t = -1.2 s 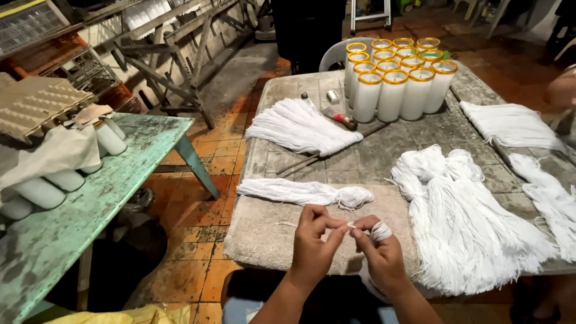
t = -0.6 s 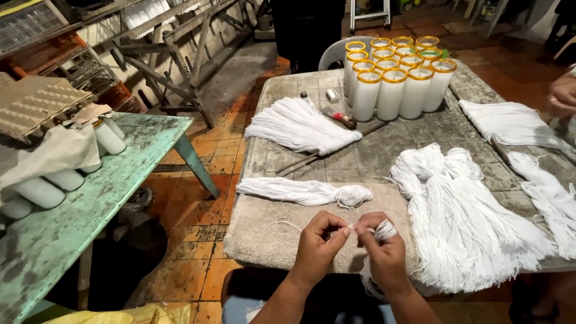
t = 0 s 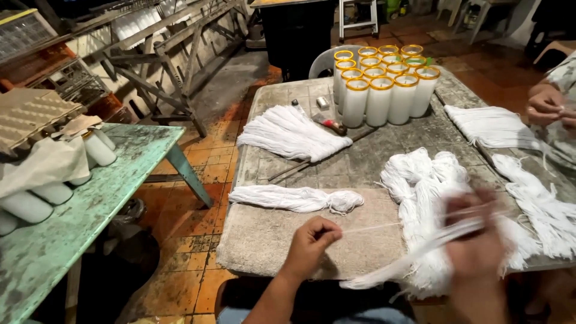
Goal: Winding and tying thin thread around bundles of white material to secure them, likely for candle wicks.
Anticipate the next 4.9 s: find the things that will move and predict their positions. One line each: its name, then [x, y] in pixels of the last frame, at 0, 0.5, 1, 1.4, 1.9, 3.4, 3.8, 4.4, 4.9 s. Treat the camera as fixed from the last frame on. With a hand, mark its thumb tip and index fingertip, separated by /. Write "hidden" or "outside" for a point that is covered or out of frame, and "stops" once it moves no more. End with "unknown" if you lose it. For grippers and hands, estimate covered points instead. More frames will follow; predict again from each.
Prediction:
bunch of white wick strings: [455, 232] [381, 193] [364, 199] [366, 200] [364, 200] [441, 220] [445, 219] [465, 240] [440, 219]
single white wick thread: hidden hidden hidden hidden [344, 206] [344, 233] [345, 232] [354, 247] [331, 246]
left hand: [340, 233]/[339, 235] [333, 203]/[337, 198] [331, 206]/[334, 203] [336, 206]/[336, 204] [342, 209]/[340, 203] [257, 226]/[259, 226] [276, 230]/[274, 232] [282, 244]/[280, 245] [262, 227]/[264, 222]
right hand: [464, 211]/[463, 203] [359, 194]/[356, 186] [347, 203]/[347, 200] [350, 207]/[349, 204] [344, 208]/[345, 208] [423, 215]/[423, 221] [424, 216]/[425, 221] [453, 223]/[458, 207] [405, 217]/[416, 199]

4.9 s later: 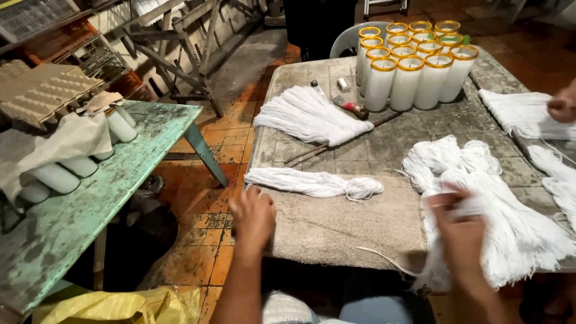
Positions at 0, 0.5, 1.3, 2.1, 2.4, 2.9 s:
bunch of white wick strings: [466, 209] [398, 232] [385, 222] [390, 217] [395, 237] [465, 177]
single white wick thread: [347, 230] [361, 223] [355, 216] [359, 220] [365, 227] hidden
left hand: [276, 207]/[278, 203] [360, 225]/[361, 221] [351, 218]/[349, 216] [355, 222]/[354, 219] [359, 225]/[358, 227] [349, 180]/[349, 182]
right hand: [428, 204]/[441, 187] [361, 227]/[371, 208] [361, 220]/[357, 221] [385, 210]/[366, 207] [383, 249]/[383, 201] [446, 178]/[451, 167]

